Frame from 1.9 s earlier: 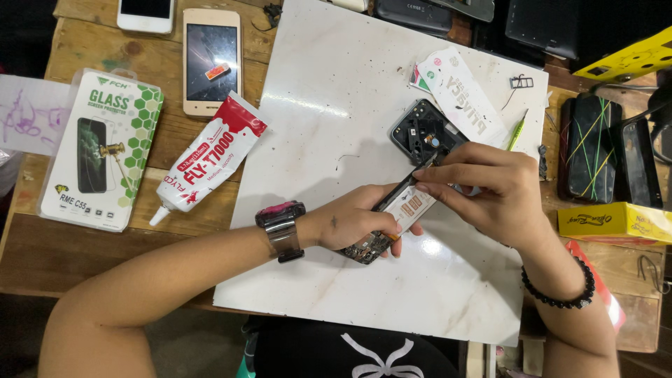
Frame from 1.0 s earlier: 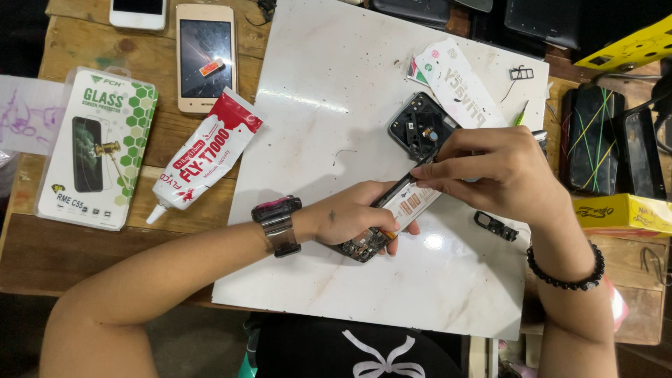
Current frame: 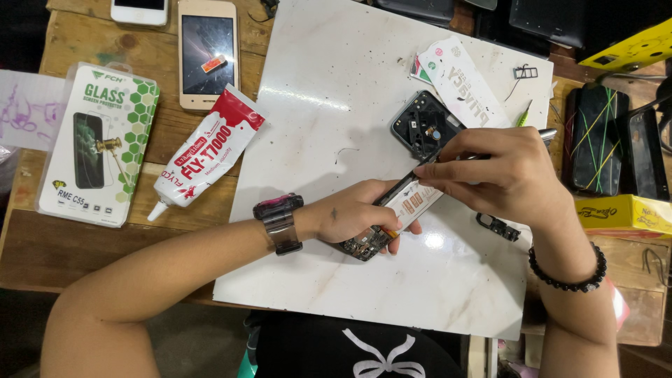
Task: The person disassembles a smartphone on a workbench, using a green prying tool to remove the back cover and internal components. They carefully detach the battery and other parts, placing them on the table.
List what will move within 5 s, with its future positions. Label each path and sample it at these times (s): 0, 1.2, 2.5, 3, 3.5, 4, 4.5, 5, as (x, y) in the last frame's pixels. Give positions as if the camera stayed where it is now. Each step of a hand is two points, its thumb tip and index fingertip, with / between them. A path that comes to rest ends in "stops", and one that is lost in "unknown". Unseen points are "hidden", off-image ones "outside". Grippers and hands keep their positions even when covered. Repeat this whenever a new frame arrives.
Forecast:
opened smartphone chassis: (396, 211) (397, 210) (399, 206) (413, 195) (414, 184) (414, 183) (417, 190) (418, 191)
white phone battery with yellow edges: (412, 202) (412, 201) (415, 198) (421, 195) (415, 186) (413, 184) (418, 192) (423, 192)
metal tweezers: (483, 154) (483, 156) hidden (539, 166) (537, 185) (526, 190) hidden hidden
left hand: (395, 221)/(422, 201) (396, 221)/(420, 203) (395, 221)/(423, 203) (392, 224)/(434, 190) (388, 214)/(432, 177) (390, 213)/(430, 177) (395, 221)/(435, 183) (414, 213)/(434, 197)
right hand: (428, 180)/(423, 174) (426, 182)/(422, 172) (445, 161)/(444, 154) (474, 156)/(478, 151) (462, 165)/(464, 158) (449, 162)/(453, 155) (454, 169)/(465, 166) (461, 174)/(467, 166)

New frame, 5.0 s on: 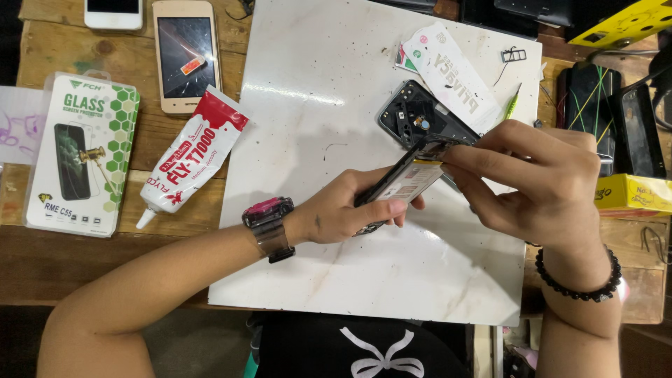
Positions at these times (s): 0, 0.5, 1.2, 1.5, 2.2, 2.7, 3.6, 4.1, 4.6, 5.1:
opened smartphone chassis: (406, 182) (407, 184) (407, 188) (408, 189) (375, 156) (380, 156) (377, 147) (375, 143) stops
white phone battery with yellow edges: (411, 183) (412, 184) (413, 189) (414, 190) (380, 148) (385, 151) (380, 139) (376, 135) stops
left hand: (401, 205)/(424, 187) (403, 204)/(425, 187) (396, 192)/(427, 188) (396, 193)/(427, 188) (353, 131)/(407, 145) (355, 141)/(406, 148) (349, 130)/(402, 136) (344, 123)/(401, 138) (345, 120)/(399, 135) (340, 118)/(398, 137)
right hand: (447, 162)/(452, 153) (454, 163)/(451, 155) (483, 166)/(454, 154) (486, 167)/(455, 155) (453, 150)/(448, 145) (420, 218)/(410, 206) (410, 207)/(407, 192) (409, 201)/(410, 188) stops

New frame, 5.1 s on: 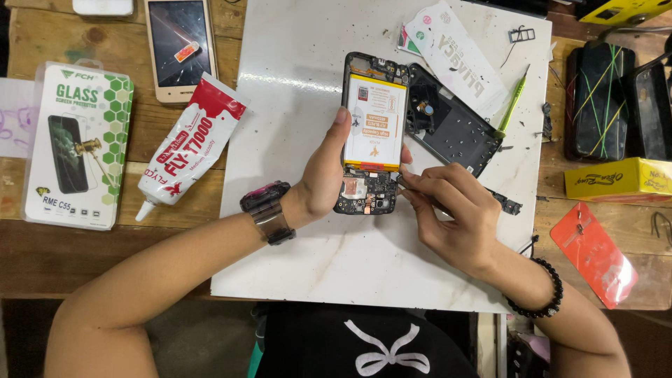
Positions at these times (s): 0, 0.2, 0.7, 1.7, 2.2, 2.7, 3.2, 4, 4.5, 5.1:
opened smartphone chassis: (373, 133) (371, 135) (369, 137) (369, 137) (367, 137) (371, 140) (380, 149) stops
white phone battery with yellow edges: (375, 122) (373, 123) (372, 124) (372, 124) (371, 124) (375, 128) (388, 139) (390, 151) (390, 152) (423, 148)
metal tweezers: (440, 204) (440, 204) (439, 203) (438, 202) (438, 203) (539, 149) (542, 163) stops
left hand: (339, 108)/(400, 127) (340, 108)/(398, 125) (341, 106)/(396, 124) (341, 105)/(394, 122) (342, 107)/(393, 122) (346, 110)/(397, 129) (361, 120)/(405, 150) (371, 130)/(409, 140) (373, 131)/(405, 122) (369, 129)/(405, 165)
right hand: (410, 188)/(410, 176) (409, 189)/(409, 175) (411, 187)/(407, 173) (411, 184)/(408, 174) (409, 186)/(406, 173) (517, 140)/(518, 132) (401, 192)/(419, 100) (399, 195)/(400, 94) (403, 192)/(404, 96) (435, 178)/(429, 99)

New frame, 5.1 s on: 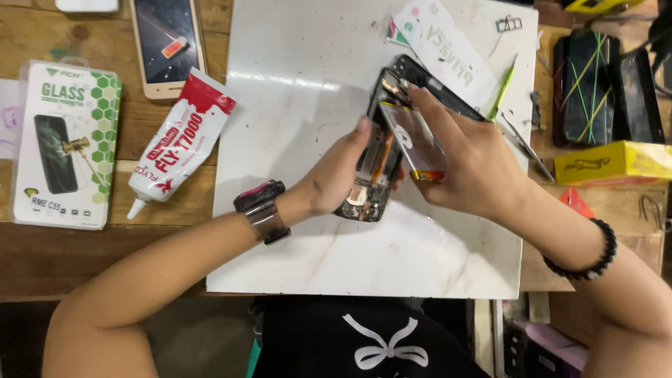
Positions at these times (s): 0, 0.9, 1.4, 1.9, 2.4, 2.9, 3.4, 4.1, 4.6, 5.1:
opened smartphone chassis: (375, 147) (372, 152) (375, 152) (379, 156) (383, 163) (393, 104) (346, 137) (346, 155) (342, 159) (355, 173)
white phone battery with yellow edges: (414, 141) (526, 79) (500, 24) (471, 43) stops
left hand: (360, 124)/(397, 159) (354, 122)/(394, 156) (358, 124)/(397, 155) (361, 125)/(407, 149) (363, 128)/(413, 157) (331, 120)/(380, 111) (365, 150)/(367, 81) (343, 130)/(382, 111) (314, 114)/(373, 112) (338, 127)/(390, 129)
right hand: (427, 171)/(418, 93) (511, 82)/(519, 65) (520, 19)/(510, 17) (474, 51)/(497, 40) (436, 130)/(428, 105) (463, 93)/(464, 82) (388, 195)/(371, 169) (410, 155)/(411, 127) (382, 180)/(375, 148) (380, 168)/(369, 148)

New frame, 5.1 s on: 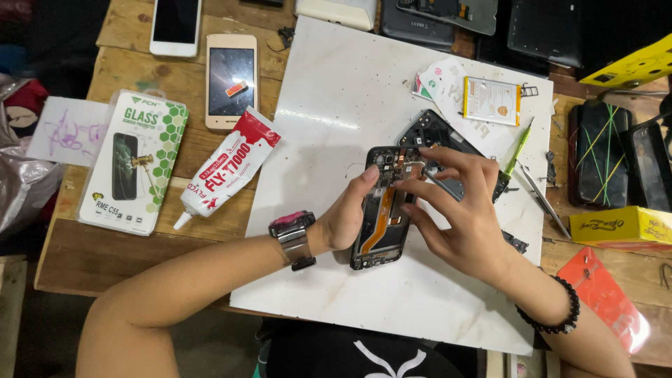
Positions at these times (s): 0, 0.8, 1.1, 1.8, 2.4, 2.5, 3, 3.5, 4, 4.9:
opened smartphone chassis: (383, 208) (387, 215) (389, 216) (391, 216) (389, 213) (388, 215) (388, 206) (389, 199) (383, 191) (374, 182)
left hand: (372, 166)/(417, 173) (391, 183)/(418, 195) (393, 186)/(415, 203) (380, 180)/(417, 206) (391, 194)/(411, 206) (394, 194)/(406, 208) (389, 177)/(416, 180) (388, 166)/(416, 171) (380, 154)/(410, 162) (366, 142)/(396, 155)
right hand: (407, 205)/(400, 186) (410, 195)/(411, 188) (412, 199)/(414, 190) (413, 200)/(413, 198) (414, 203)/(416, 207) (412, 209)/(413, 213) (418, 227)/(419, 234) (415, 232)/(422, 243) (416, 243)/(428, 258) (469, 251)/(468, 253)

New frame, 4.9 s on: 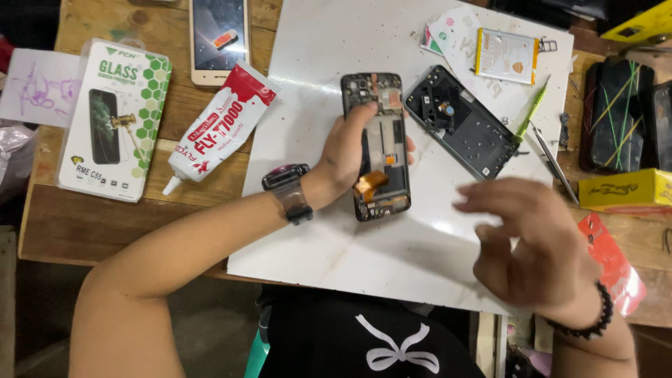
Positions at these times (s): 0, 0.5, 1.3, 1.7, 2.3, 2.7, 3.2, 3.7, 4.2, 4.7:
right hand: (481, 221)/(481, 223) (398, 203)/(393, 189) (394, 213)/(384, 200) (391, 211)/(384, 199) (389, 205)/(395, 192) (384, 212)/(385, 200) (382, 208)/(382, 194) (389, 195)/(391, 186) (398, 185)/(400, 180) (424, 158)/(422, 154)

